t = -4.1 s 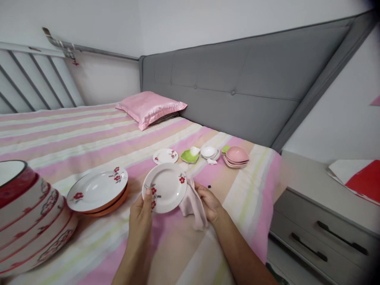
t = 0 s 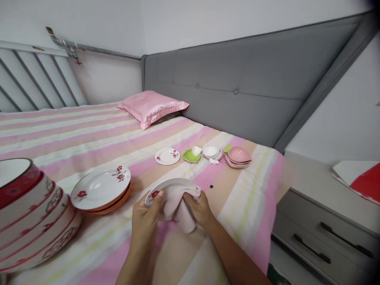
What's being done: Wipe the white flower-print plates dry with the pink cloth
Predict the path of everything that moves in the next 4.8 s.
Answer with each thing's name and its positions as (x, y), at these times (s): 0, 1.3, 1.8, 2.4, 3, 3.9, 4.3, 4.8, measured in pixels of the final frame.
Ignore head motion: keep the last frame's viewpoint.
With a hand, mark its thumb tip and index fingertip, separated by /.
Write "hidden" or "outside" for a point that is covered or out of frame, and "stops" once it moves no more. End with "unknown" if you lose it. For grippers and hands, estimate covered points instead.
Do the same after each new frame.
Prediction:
white plate with red flowers: (171, 191) (169, 215) (167, 198) (177, 192) (174, 213) (180, 186) (183, 184) (146, 175)
pink cloth: (180, 208) (184, 219) (181, 212) (192, 211) (195, 219) (192, 213) (191, 210) (177, 208)
left hand: (164, 192)/(165, 192) (171, 202)/(171, 205) (161, 188)/(161, 187) (159, 188)/(160, 182) (172, 202)/(167, 215) (177, 192)/(176, 204) (180, 194)/(180, 188) (149, 187)/(152, 190)
right hand: (183, 193)/(178, 193) (180, 201)/(174, 201) (180, 196)/(173, 192) (187, 193)/(182, 184) (188, 206)/(176, 194) unknown

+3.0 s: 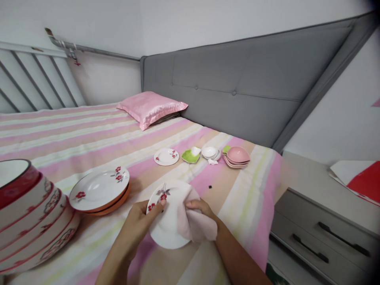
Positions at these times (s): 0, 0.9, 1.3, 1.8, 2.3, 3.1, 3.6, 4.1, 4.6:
white plate with red flowers: (173, 214) (179, 187) (181, 185) (145, 176) (121, 172) (102, 186) (100, 190) stops
pink cloth: (194, 219) (191, 213) (190, 211) (176, 208) (173, 208) (173, 210) stops
left hand: (170, 203)/(166, 216) (175, 193)/(175, 204) (178, 194)/(179, 189) (148, 188)/(151, 191) (135, 185)/(134, 182) (119, 192)/(125, 194) (117, 192)/(123, 196) (113, 194)/(126, 196) (119, 197)/(118, 196)

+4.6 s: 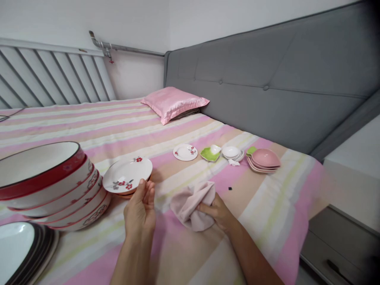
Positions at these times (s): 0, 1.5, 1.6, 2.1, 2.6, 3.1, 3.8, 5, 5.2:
pink cloth: (192, 205) (186, 176) (186, 176) (187, 173) (188, 171) (194, 175) (194, 165) (175, 176) (176, 175)
small white plate with red flowers: (185, 152) (185, 152) (185, 152) (182, 148) (178, 151) (183, 158) (174, 169) (180, 170) (180, 169)
left hand: (144, 183)/(144, 181) (168, 189)/(168, 188) (168, 189)/(168, 188) (169, 187)/(169, 188) (173, 182)/(173, 188) (161, 165)/(171, 161) (162, 167)/(168, 164) (168, 167)/(179, 160) (167, 166)/(175, 160)
right hand: (196, 205)/(194, 195) (189, 156)/(191, 156) (188, 156)/(191, 156) (186, 152)/(188, 154) (186, 153)/(184, 152) (194, 158)/(187, 154) (191, 148)/(194, 151) (173, 172)/(178, 158) (178, 176)/(172, 158)

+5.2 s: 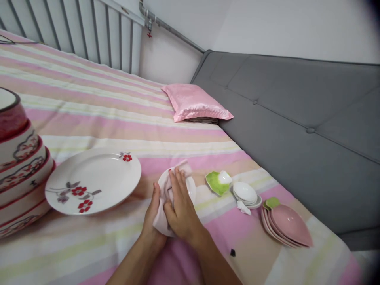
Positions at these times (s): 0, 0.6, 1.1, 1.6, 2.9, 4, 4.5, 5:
pink cloth: (167, 201) (185, 207) (200, 177) (180, 185) (182, 195) (205, 187) (190, 184) (181, 188)
small white plate with red flowers: (176, 196) (172, 192) (174, 192) (174, 193) (175, 194) (178, 197) (173, 201) (178, 206)
left hand: (160, 183)/(175, 176) (152, 184)/(168, 177) (153, 184)/(165, 176) (157, 183)/(171, 177) (158, 182)/(170, 176) (162, 183)/(175, 179) (159, 183)/(172, 175) (166, 183)/(178, 179)
right hand: (170, 203)/(171, 173) (192, 206)/(171, 195) (216, 181)/(204, 173) (177, 195)/(183, 179) (191, 187)/(191, 178) (190, 182)/(187, 166) (162, 203)/(157, 181) (172, 191)/(172, 169)

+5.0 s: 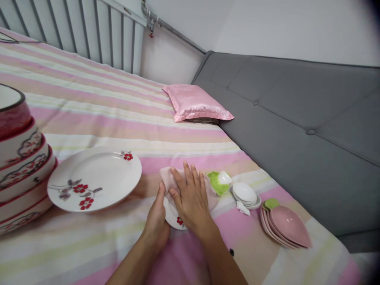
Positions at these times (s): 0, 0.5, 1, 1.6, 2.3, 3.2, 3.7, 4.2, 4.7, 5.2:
pink cloth: (181, 187) (184, 183) (186, 185) (185, 205) (200, 192) (197, 194) (198, 208) (194, 209) (192, 201) (181, 197)
small white plate with red flowers: (178, 205) (176, 194) (175, 193) (183, 220) (191, 189) (187, 197) (189, 218) (184, 217) (178, 200) (171, 206)
left hand: (166, 182)/(177, 178) (157, 182)/(172, 177) (156, 182)/(169, 177) (175, 187)/(186, 189) (174, 183)/(184, 178) (180, 195)/(183, 183) (180, 210)/(186, 207) (175, 194)/(180, 195) (161, 182)/(183, 178) (160, 185)/(176, 181)
right hand: (171, 190)/(172, 169) (189, 180)/(191, 165) (192, 178)/(192, 182) (180, 191)/(186, 194) (204, 170)/(201, 173) (197, 175)/(196, 179) (188, 190)/(195, 193) (185, 188)/(191, 193) (190, 176)/(188, 181) (179, 190)/(178, 175)

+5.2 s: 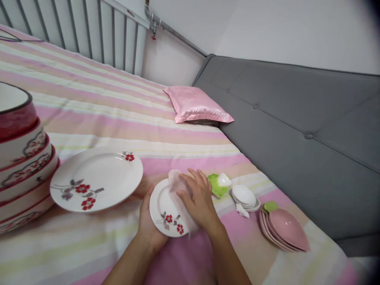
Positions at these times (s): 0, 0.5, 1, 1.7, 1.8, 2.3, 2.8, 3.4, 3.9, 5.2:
pink cloth: (182, 199) (191, 210) (193, 228) (194, 232) (191, 234) (185, 230) (193, 227) (187, 242) (180, 226) (182, 229)
left hand: (161, 186)/(177, 182) (162, 184)/(179, 183) (163, 187)/(179, 183) (162, 186)/(181, 185) (163, 186)/(180, 186) (164, 186)/(176, 191) (164, 185)/(181, 185) (163, 185)/(178, 189) (164, 187)/(171, 191) (163, 187)/(174, 191)
right hand: (180, 191)/(179, 176) (190, 187)/(180, 180) (178, 204)/(170, 200) (184, 213)/(179, 205) (183, 222)/(176, 214) (168, 207)/(161, 204) (185, 196)/(179, 194) (175, 224)/(170, 221) (169, 199)/(162, 196) (168, 204)/(165, 200)

